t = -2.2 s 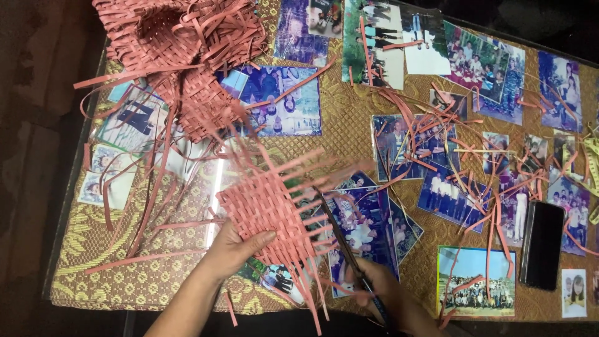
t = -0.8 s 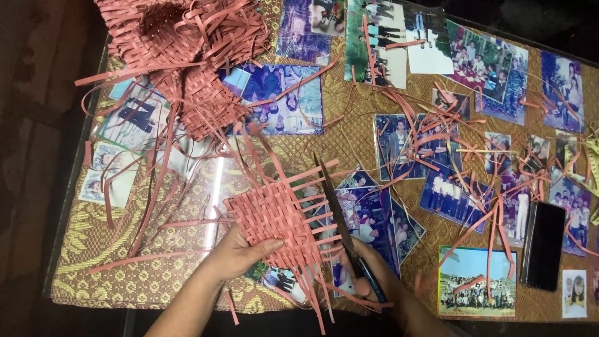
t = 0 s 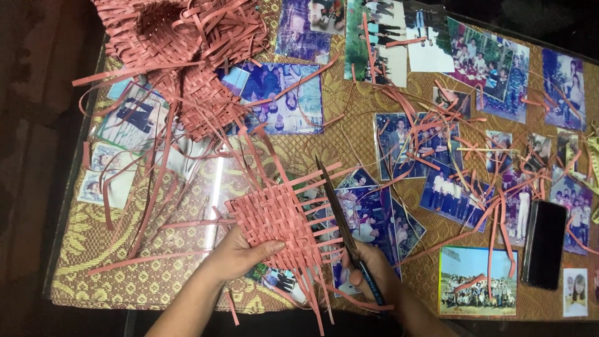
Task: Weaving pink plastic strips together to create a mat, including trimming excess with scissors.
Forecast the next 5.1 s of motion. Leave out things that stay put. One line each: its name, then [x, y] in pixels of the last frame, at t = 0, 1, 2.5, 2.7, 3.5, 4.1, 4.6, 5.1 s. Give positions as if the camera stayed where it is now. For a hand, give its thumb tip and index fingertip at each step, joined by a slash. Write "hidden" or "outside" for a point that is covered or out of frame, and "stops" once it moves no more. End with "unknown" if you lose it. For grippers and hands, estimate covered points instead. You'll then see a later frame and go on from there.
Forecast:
small pink woven mat: [275, 225] [278, 209] [227, 170] [255, 170] [282, 189] [260, 217] [254, 233] [254, 233]
black scissors: [349, 242] [422, 216] [419, 219] [419, 219] [419, 219] [419, 219] [419, 219] [421, 213]
long pink plastic strip: hidden hidden hidden hidden [333, 294] [319, 251] [334, 242] [319, 252]
short pink plastic strip: hidden hidden hidden hidden hidden hidden [347, 232] [315, 224]
left hand: [280, 246]/[280, 219] [285, 234]/[272, 244] [250, 209]/[255, 203] [250, 193]/[264, 176] [309, 226]/[300, 252] [282, 242]/[289, 254] [317, 272]/[326, 256] [316, 236]/[319, 232]
right hand: [351, 275]/[345, 268] [430, 256]/[447, 232] [361, 293]/[371, 281] [342, 275]/[333, 245] [337, 316]/[323, 321] [338, 257]/[329, 260] [329, 265]/[339, 222] [421, 254]/[432, 240]

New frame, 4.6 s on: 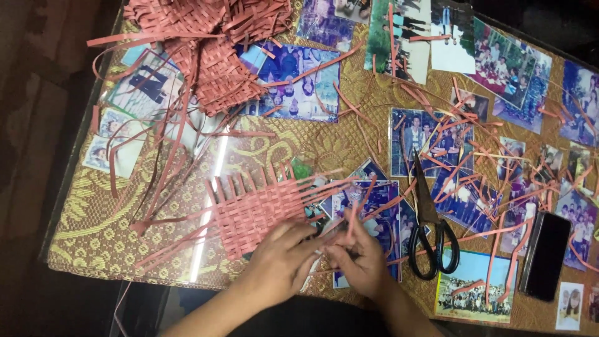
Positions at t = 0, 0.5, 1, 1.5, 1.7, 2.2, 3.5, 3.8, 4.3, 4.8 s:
black scissors: [426, 212] [427, 208] [438, 213] [396, 260] [381, 253] [365, 249] [429, 224] [430, 213] stops
long pink plastic strip: [337, 229] [320, 239] [320, 239] [320, 239] [320, 239] [320, 239] [320, 239] [320, 239] [320, 239] hidden
short pink plastic strip: [352, 219] [320, 208] [319, 205] [324, 207] [325, 215] hidden hidden hidden [301, 246] [295, 228]
left hand: [319, 255]/[329, 241] [321, 221]/[323, 217] [316, 220]/[321, 213] [317, 226]/[320, 219] [318, 230]/[321, 226] [311, 232]/[320, 225] [299, 218]/[302, 213] [294, 234]/[298, 220] [287, 228]/[290, 210] [289, 230]/[287, 207]
right hand: [331, 251]/[345, 208] [422, 250]/[434, 237] [447, 253]/[461, 223] [411, 289]/[404, 272] [380, 295]/[402, 264] [375, 285]/[390, 251] [427, 253]/[453, 238] [431, 249]/[455, 231] [310, 240]/[299, 235] [300, 237]/[294, 227]

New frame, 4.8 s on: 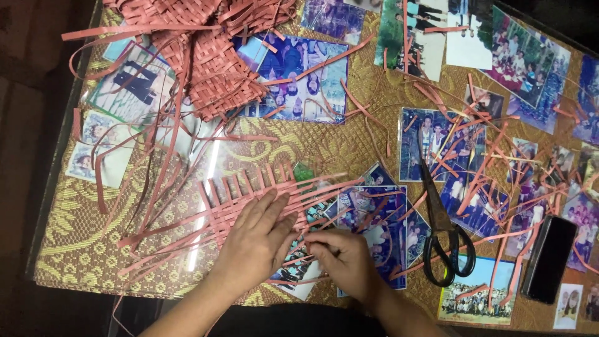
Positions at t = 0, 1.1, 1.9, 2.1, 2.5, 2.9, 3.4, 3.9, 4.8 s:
small pink woven mat: [256, 222] [256, 226] [260, 232] [260, 231] [258, 235] [255, 236] [256, 238] [253, 233] [253, 233]
left hand: [298, 240]/[296, 216] [293, 235]/[297, 221] [298, 239]/[302, 234] [298, 240]/[304, 240] [298, 243]/[287, 275] [298, 241]/[289, 279] [299, 240]/[295, 223] [294, 234]/[292, 266] [297, 231]/[311, 261]
right hand: [310, 247]/[304, 237] [320, 254]/[312, 251] [311, 258]/[315, 260] [308, 257]/[311, 260] [309, 252]/[305, 249] [311, 246]/[309, 248] stops

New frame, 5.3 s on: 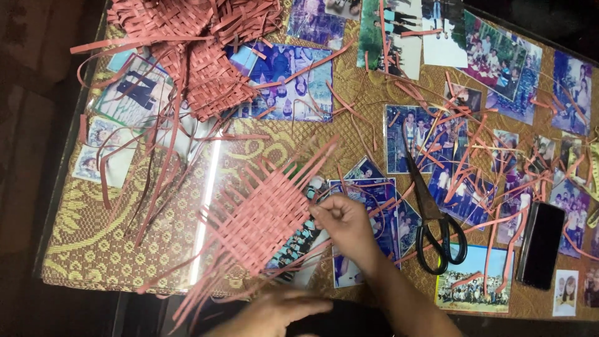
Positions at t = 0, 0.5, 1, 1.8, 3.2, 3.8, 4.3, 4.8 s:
small pink woven mat: [264, 222] [285, 228] [295, 200] [308, 206] [313, 214] stops
short pink plastic strip: hidden [329, 193] [347, 160] [329, 160] [332, 165] [332, 168] stops
left hand: outside/[331, 307] [299, 182]/[281, 149] [322, 196]/[310, 150] [318, 174]/[296, 183] [318, 182]/[311, 182] stops
right hand: [313, 211]/[316, 220] [332, 206]/[333, 209] [350, 171]/[353, 181] [334, 169]/[338, 174] [345, 174]/[344, 171] [341, 179]/[342, 176] [338, 192]/[338, 169] [349, 185]/[341, 175]

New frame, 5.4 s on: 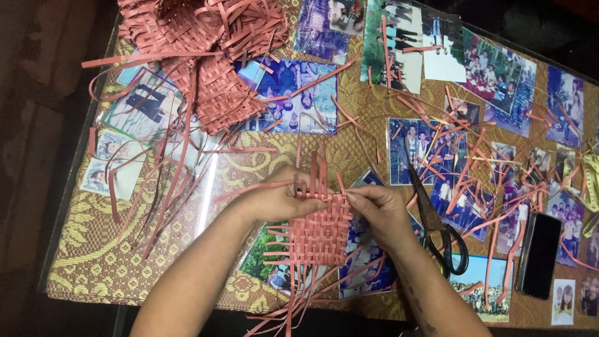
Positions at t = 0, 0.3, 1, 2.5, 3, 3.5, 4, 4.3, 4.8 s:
small pink woven mat: [319, 229] [319, 230] [323, 234] [325, 237] [324, 234] [321, 232] [318, 233] [312, 231] [296, 244]
left hand: [325, 205]/[321, 205] [323, 205]/[319, 203] [327, 217]/[327, 209] [329, 211]/[313, 218] [330, 209]/[314, 214] [336, 207]/[315, 213] [334, 206]/[310, 214] [330, 199]/[319, 177] [330, 230]/[331, 212]
right hand: [352, 196]/[347, 190] [350, 197]/[346, 192] [352, 202]/[348, 198] [357, 203]/[351, 204] [348, 201]/[344, 208] [361, 194]/[348, 186] [347, 203]/[345, 188] [342, 194]/[344, 182] [340, 209]/[335, 209]

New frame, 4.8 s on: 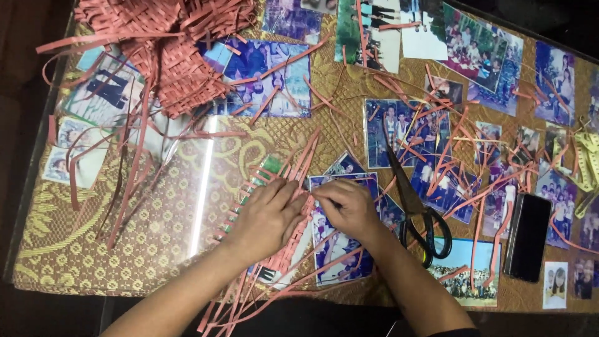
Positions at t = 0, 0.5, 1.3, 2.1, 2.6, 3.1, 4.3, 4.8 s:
left hand: [306, 215]/[307, 197] [307, 225]/[307, 211] [309, 230]/[302, 219] [310, 232]/[301, 221] stops
right hand: [316, 194]/[311, 194] [318, 207]/[313, 207] [320, 222]/[320, 221] [319, 214]/[320, 217] [325, 215]/[328, 218] [328, 219]/[328, 221] [323, 219]/[324, 221] [323, 218]/[321, 221]

